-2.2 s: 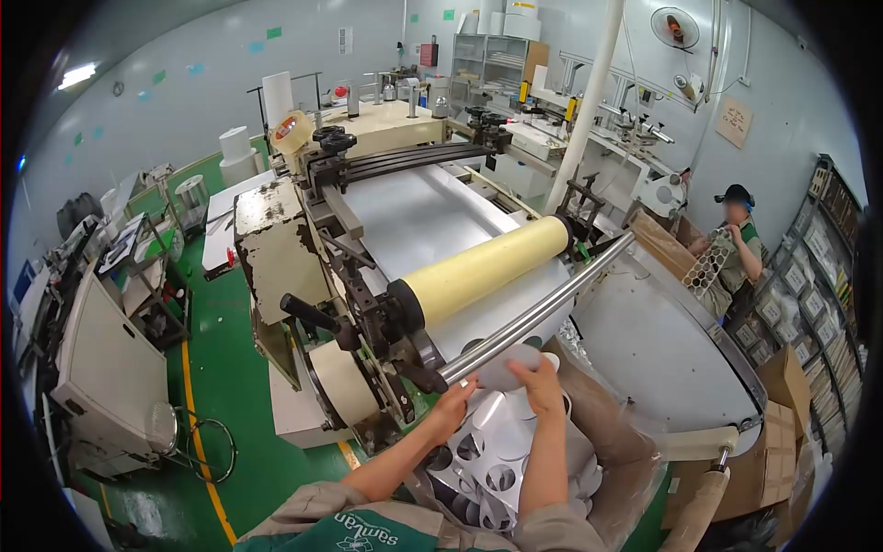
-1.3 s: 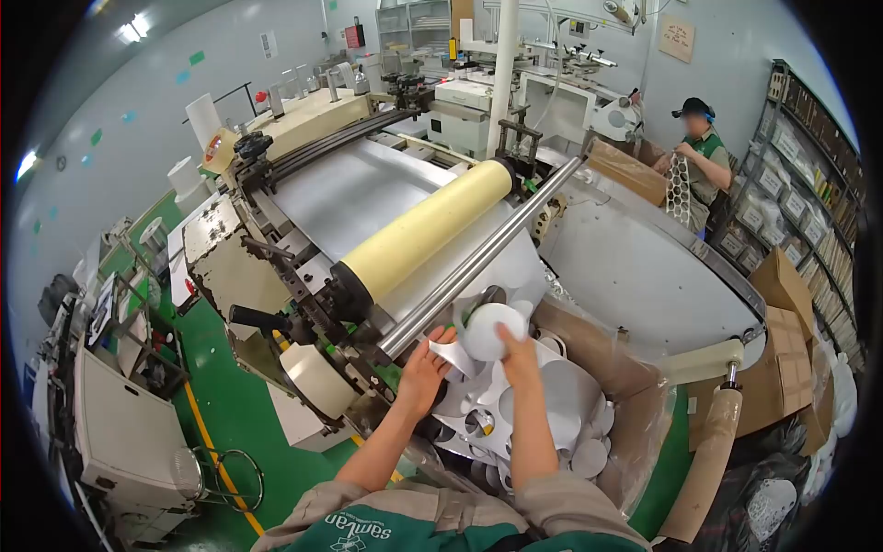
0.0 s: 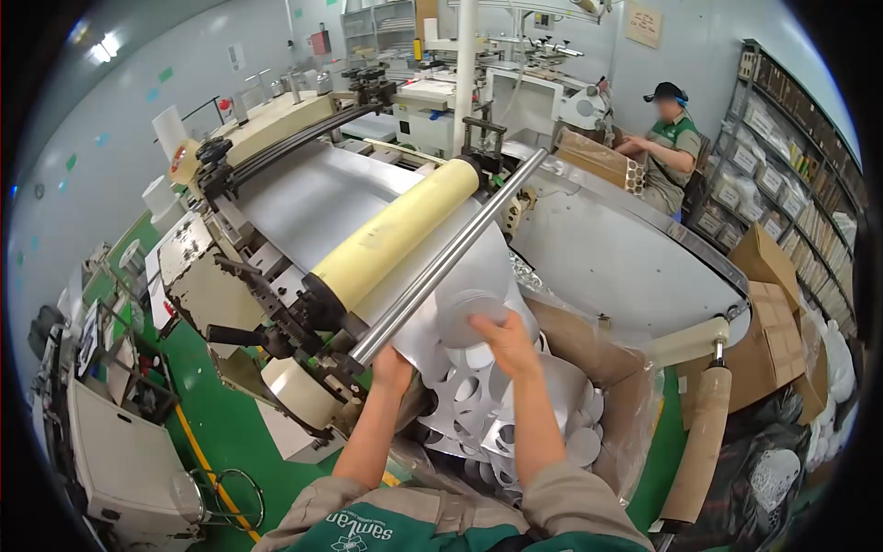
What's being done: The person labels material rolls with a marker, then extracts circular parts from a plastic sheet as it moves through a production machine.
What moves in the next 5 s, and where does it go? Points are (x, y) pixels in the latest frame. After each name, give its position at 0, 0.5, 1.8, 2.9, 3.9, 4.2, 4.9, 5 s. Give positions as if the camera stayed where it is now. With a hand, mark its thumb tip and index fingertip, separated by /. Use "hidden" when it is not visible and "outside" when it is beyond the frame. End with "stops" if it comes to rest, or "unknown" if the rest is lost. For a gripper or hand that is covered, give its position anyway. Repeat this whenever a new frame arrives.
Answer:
stack of small silver-white discs: (469, 317) (499, 333) (427, 319) (481, 330) (533, 379) (614, 380) (476, 353) (519, 364)
silver die-cut plastic sheet: (462, 290) (471, 297) (449, 288) (445, 295) (470, 300) (501, 330) (463, 301) (463, 308)
left hand: (392, 322)/(409, 310) (385, 332)/(397, 315) (396, 338)/(414, 326) (403, 346)/(421, 335) (469, 417)/(461, 403) (558, 463)/(571, 454) (421, 357)/(429, 350) (419, 354)/(423, 345)
right hand: (474, 321)/(471, 304) (504, 330)/(507, 318) (420, 324)/(420, 305) (484, 329)/(490, 316) (534, 379)/(537, 371) (614, 383)/(621, 373) (480, 358)/(476, 344) (515, 369)/(511, 358)

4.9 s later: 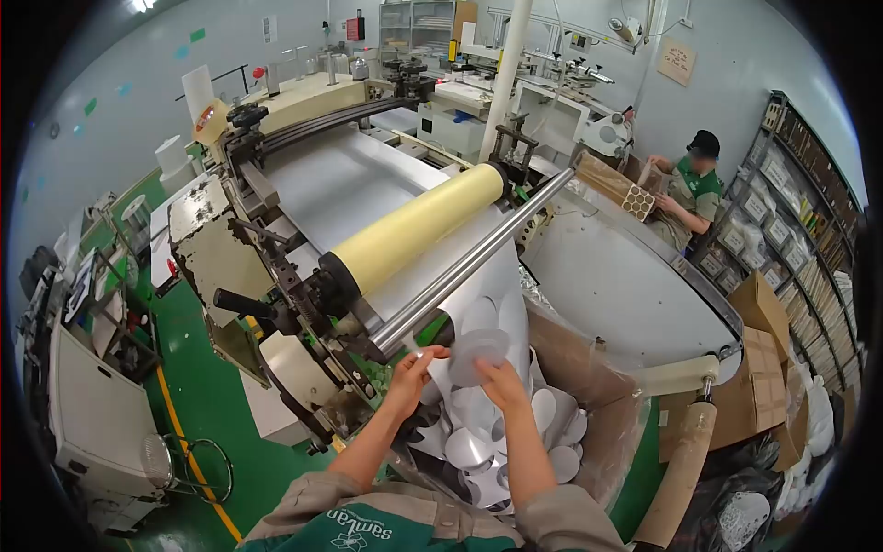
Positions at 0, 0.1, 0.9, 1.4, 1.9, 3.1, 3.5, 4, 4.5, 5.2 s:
stack of small silver-white discs: (479, 356) (517, 373) (537, 373) (464, 338) (459, 309) (506, 358) (463, 290) (508, 342) (435, 329) (458, 303)
silver die-cut plastic sheet: (476, 304) (475, 310) (466, 295) (462, 289) (477, 284) (471, 309) (461, 335) (448, 319) (457, 292) (464, 277)
left hand: (427, 353)/(434, 346) (426, 349)/(429, 341) (405, 329)/(410, 321) (415, 333)/(422, 327) (398, 324)/(407, 316) (404, 338)/(412, 324) (392, 316)/(400, 315) (399, 338)/(409, 323) (409, 341)/(421, 329) (388, 319)/(403, 305)
right hand: (482, 362)/(479, 348) (513, 378)/(510, 366) (535, 367)/(534, 355) (474, 342)/(470, 330) (456, 320)/(463, 306) (512, 350)/(505, 344) (460, 296)/(465, 284) (523, 342)/(513, 337) (438, 320)/(445, 310) (457, 301)/(458, 282)

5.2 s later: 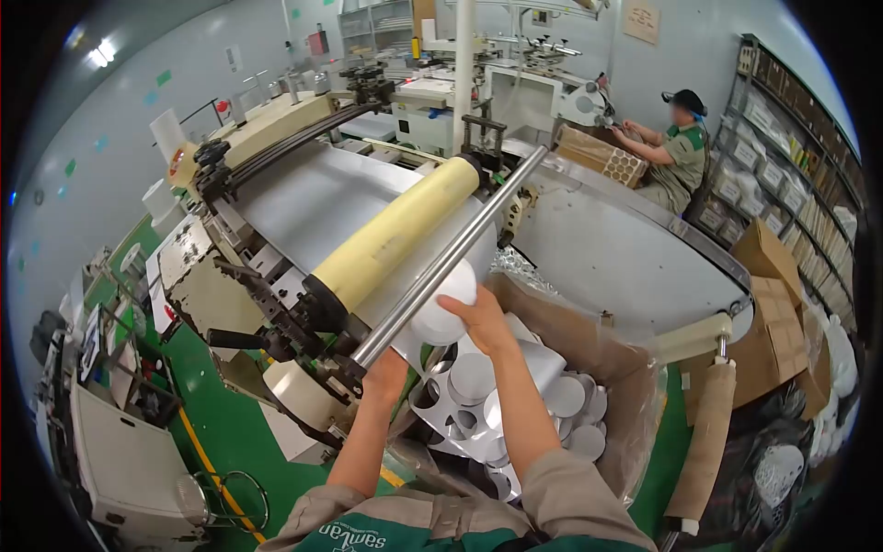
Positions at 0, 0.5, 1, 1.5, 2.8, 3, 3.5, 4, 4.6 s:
stack of small silver-white discs: (444, 304) (511, 353) (435, 317) (517, 322) (439, 342) (464, 343) (451, 328) (529, 341) (452, 344)
silver die-cut plastic sheet: (448, 276) (456, 291) (473, 287) (466, 304) (472, 287) (474, 284) (469, 285) (478, 319) (470, 287)
left hand: (379, 331)/(392, 314) (388, 341)/(400, 323) (401, 343)/(418, 327) (364, 323)/(382, 307) (405, 343)/(421, 332) (403, 342)/(417, 333) (397, 338)/(406, 333) (381, 340)/(389, 328) (407, 350)/(420, 341)
right hand: (442, 303)/(442, 283) (518, 346)/(511, 339) (425, 322)/(429, 301) (531, 316)/(521, 310) (435, 336)/(436, 319) (478, 332)/(471, 323) (452, 320)/(454, 307) (541, 329)/(527, 323) (461, 332)/(457, 324)

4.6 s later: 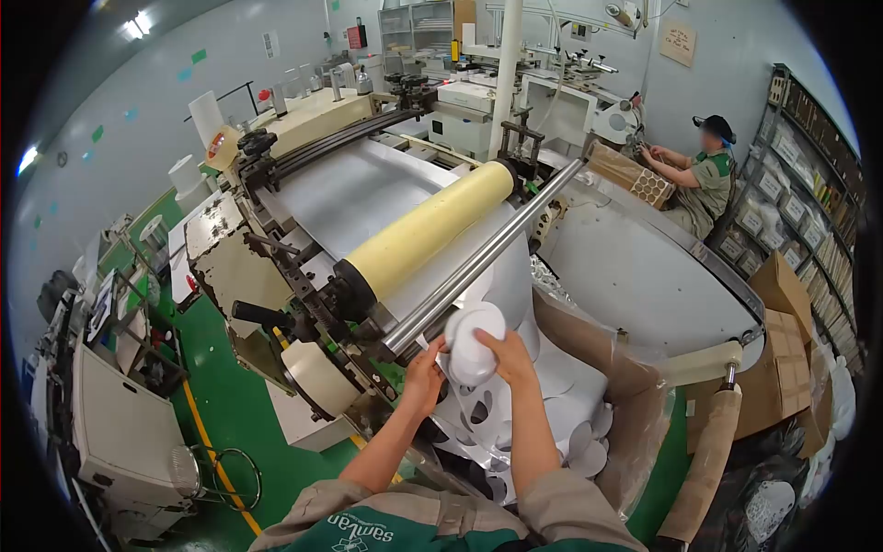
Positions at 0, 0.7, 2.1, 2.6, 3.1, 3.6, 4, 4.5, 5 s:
stack of small silver-white discs: (473, 342) (459, 337) (510, 413) (502, 413) (527, 427) (556, 430) (529, 409) outside outside
silver die-cut plastic sheet: (494, 290) (485, 285) (497, 315) (497, 315) (497, 315) (498, 317) (502, 311) (508, 324) (532, 335)
left hand: (430, 344)/(443, 336) (429, 339)/(441, 331) (230, 310)/(214, 303) (226, 310)/(211, 303) (310, 405)/(315, 407) (490, 395)/(490, 392) (491, 398)/(495, 399) (488, 392)/(495, 387) (497, 404)/(503, 392)
right hand: (484, 331)/(480, 324) (458, 324)/(458, 316) (527, 402)/(516, 395) (518, 405)/(508, 399) (541, 416)/(532, 409) (562, 421)/(557, 410) (539, 399)/(531, 392) outside outside

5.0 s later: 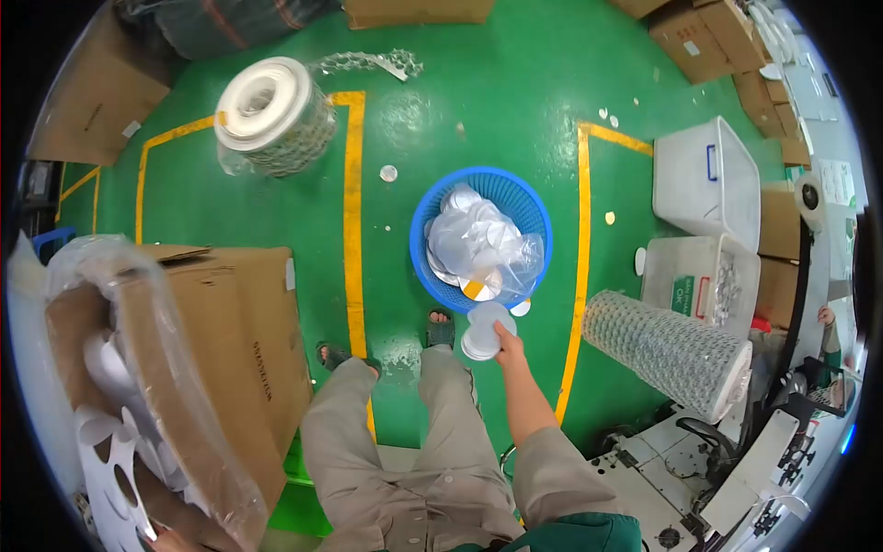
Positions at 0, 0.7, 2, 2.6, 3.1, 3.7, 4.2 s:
stack of small silver-white discs: (487, 331) (529, 266) hidden hidden hidden hidden hidden
silver die-cut plastic sheet: (113, 476) (121, 497) (140, 503) (145, 523) (151, 512) (143, 535) (125, 504)
left hand: (138, 529)/(133, 520) (138, 516)/(132, 508) (140, 520)/(132, 508) (112, 504)/(103, 490) (107, 502)/(100, 495) unknown
right hand: (494, 322)/(497, 323) (529, 267)/(541, 265) (210, 545)/(223, 525) unknown

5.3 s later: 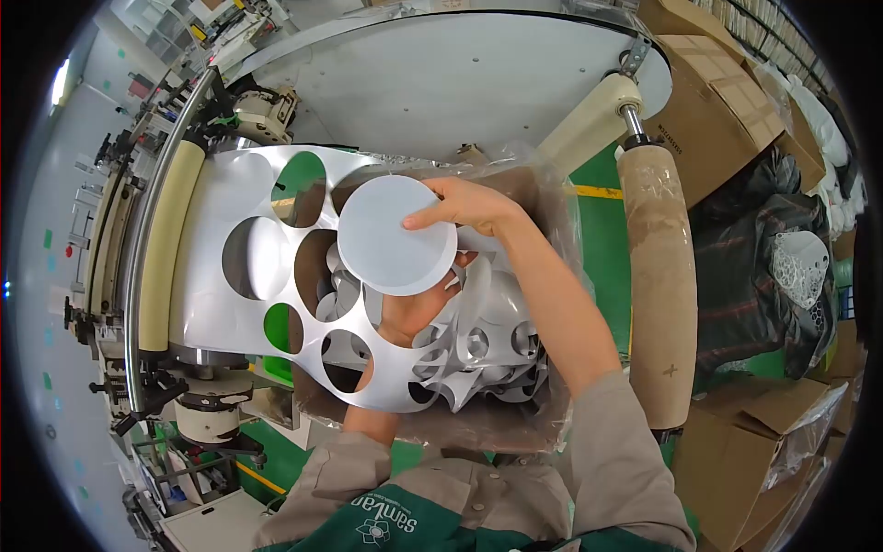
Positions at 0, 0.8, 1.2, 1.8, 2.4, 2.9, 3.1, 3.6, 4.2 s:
stack of large silver-white discs: (396, 235) (390, 231) (543, 173) (568, 313) (561, 323) (497, 423) (463, 450) (478, 510) (537, 535)
silver die-cut plastic sheet: (297, 269) (294, 272) (308, 265) (322, 268) (319, 261) (326, 240) (321, 244) (291, 218) (291, 218)
left hand: (392, 247)/(443, 236) (326, 259)/(370, 225) (380, 271)/(414, 242) (405, 284)/(453, 263) (404, 303)/(453, 279) (398, 351)/(409, 334) (394, 397)/(405, 389) (458, 500)/(459, 487) (531, 526)/(542, 529)
right hand: (407, 224)/(401, 206) (414, 219)/(407, 203) (561, 201)/(547, 185) (564, 336)/(569, 311) (575, 341)/(577, 341) (519, 438)/(513, 440) (482, 466)/(476, 462) (486, 525)/(496, 513) outside

